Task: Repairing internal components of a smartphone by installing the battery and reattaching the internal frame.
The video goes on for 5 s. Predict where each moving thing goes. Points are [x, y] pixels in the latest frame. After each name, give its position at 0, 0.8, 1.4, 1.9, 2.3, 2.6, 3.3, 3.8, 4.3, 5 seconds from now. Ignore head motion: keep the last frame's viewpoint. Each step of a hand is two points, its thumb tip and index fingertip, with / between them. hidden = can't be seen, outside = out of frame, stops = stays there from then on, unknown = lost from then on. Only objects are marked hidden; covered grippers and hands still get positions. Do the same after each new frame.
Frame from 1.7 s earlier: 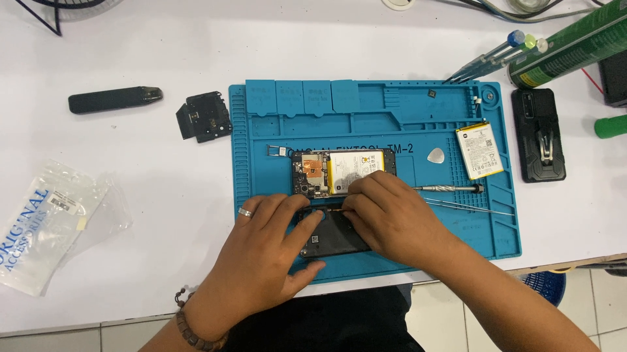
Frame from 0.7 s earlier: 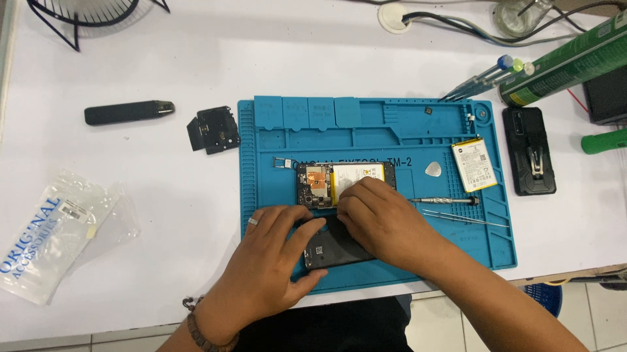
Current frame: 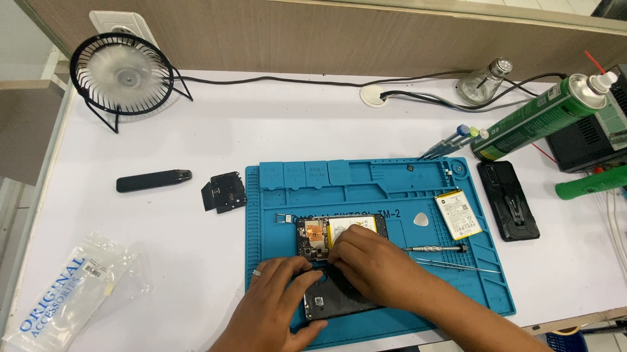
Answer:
left hand: [328, 322]/[322, 272] [326, 320]/[322, 274] [323, 319]/[319, 274] [328, 260]/[321, 259] [330, 255]/[325, 256] [329, 256]/[326, 258] [323, 260]/[323, 244] [320, 312]/[316, 265] [317, 320]/[316, 267] [317, 326]/[318, 260]
right hand: [333, 264]/[333, 264] [336, 256]/[329, 255] [332, 256]/[333, 251] [335, 260]/[344, 251] [339, 260]/[344, 248] [342, 259]/[345, 252] [341, 257]/[344, 256] [338, 256]/[339, 251] [337, 254]/[339, 248] [331, 249]/[325, 243]

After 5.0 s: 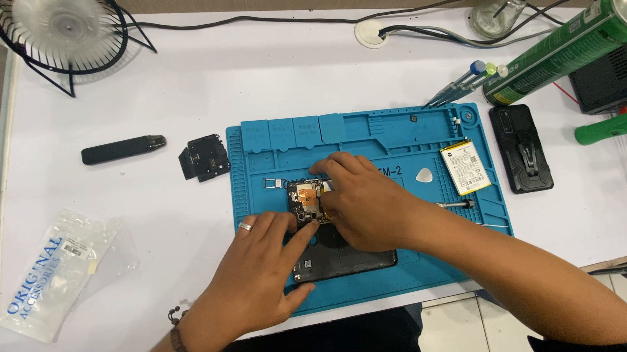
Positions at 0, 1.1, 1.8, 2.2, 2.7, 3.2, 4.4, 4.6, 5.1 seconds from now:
black internal frame cover: [205, 158] [205, 158] [205, 158] [205, 158] [205, 158] [206, 157] [345, 155] [353, 146] [344, 151]
left hand: [315, 289]/[314, 223] [319, 285]/[318, 222] [319, 284]/[322, 215] [315, 285]/[314, 216] [311, 281]/[303, 214] [214, 179]/[203, 133] [298, 188]/[300, 162] [299, 257]/[294, 194] [298, 287]/[291, 227]
right hand: [326, 212]/[321, 205] [329, 213]/[324, 201] [365, 245]/[366, 218] [359, 275]/[364, 240] [353, 276]/[362, 243] [358, 277]/[363, 241] [365, 152]/[363, 134] [368, 150]/[369, 120] [362, 153]/[360, 128]

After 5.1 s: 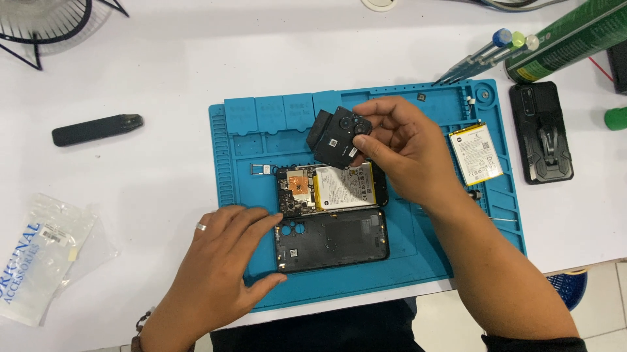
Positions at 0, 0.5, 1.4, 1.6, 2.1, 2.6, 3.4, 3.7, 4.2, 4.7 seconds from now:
black internal frame cover: [338, 138] [325, 152] [310, 171] [313, 187] [303, 177] [295, 191] stops
left hand: [286, 279]/[279, 218] [289, 279]/[283, 219] [281, 280]/[275, 221] [273, 253]/[256, 195] [301, 204]/[292, 199] [279, 212]/[281, 169] [285, 211]/[284, 168] [281, 212]/[283, 167] [258, 173]/[261, 159] [248, 181]/[250, 163]
right hand: [357, 140]/[357, 110] [347, 152]/[340, 128] [331, 166]/[321, 146] [324, 177]/[314, 141] [318, 179]/[314, 165] [306, 186]/[296, 166] [309, 200]/[301, 171] stops

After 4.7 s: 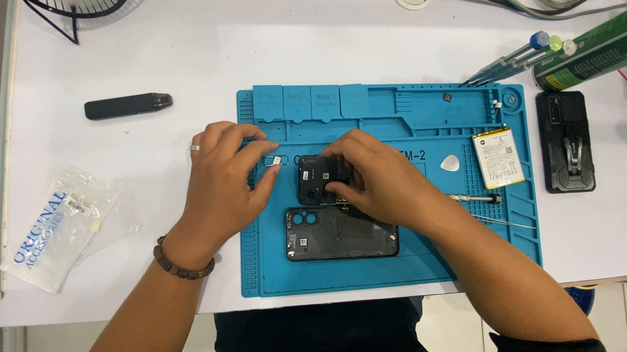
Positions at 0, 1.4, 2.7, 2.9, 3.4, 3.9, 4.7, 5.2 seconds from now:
left hand: [272, 166]/[275, 149] [309, 199]/[316, 157] [305, 202]/[311, 186] [305, 203]/[317, 170] [302, 203]/[314, 175] [303, 203]/[308, 179] [318, 203]/[307, 210] [319, 207]/[317, 202]

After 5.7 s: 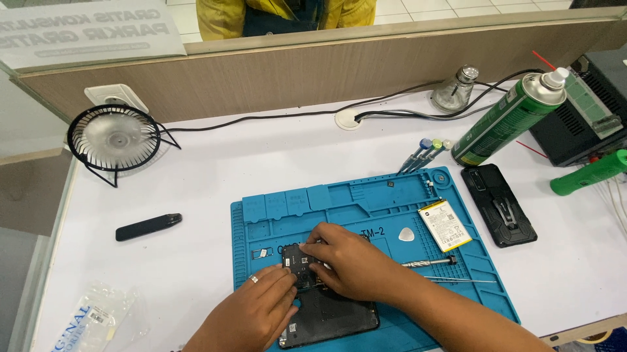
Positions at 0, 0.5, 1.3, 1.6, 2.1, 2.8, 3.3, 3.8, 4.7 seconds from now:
metal tweezers: [456, 280] [456, 280] [456, 280] [456, 280] [442, 279] [313, 274] [312, 268] [306, 270] [304, 266]
left hand: [300, 308]/[297, 291] [301, 306]/[297, 289] [296, 309]/[296, 288] [296, 313]/[295, 288] [291, 306]/[296, 283] [284, 289]/[289, 270] stops
right hand: [312, 268]/[300, 248] [312, 266]/[300, 248] [311, 266]/[298, 247] [310, 264]/[299, 247] [451, 295]/[448, 276] [321, 277]/[320, 264] [319, 269]/[320, 257] [310, 267]/[310, 261] [309, 263]/[308, 257]

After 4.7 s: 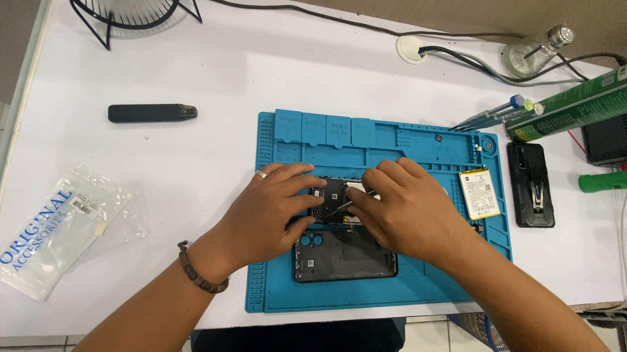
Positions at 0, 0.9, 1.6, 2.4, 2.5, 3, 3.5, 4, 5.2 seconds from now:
metal tweezers: [349, 204] [342, 204] [343, 204] [344, 205] [342, 206] [340, 207] [362, 197] [393, 195] [390, 201]
left hand: [312, 219]/[319, 205] [313, 220]/[320, 206] [312, 221]/[320, 206] [312, 220]/[319, 206] [313, 220]/[320, 206] [313, 220]/[320, 206] [318, 222]/[321, 217] [313, 224]/[323, 213] [314, 232]/[359, 205]
right hand: [353, 203]/[350, 196] [344, 200]/[345, 194] [344, 199]/[342, 193] [347, 200]/[346, 195] [350, 200]/[349, 196] [351, 202]/[348, 198] [369, 194]/[369, 192] [400, 196]/[394, 186] [392, 206]/[391, 190]

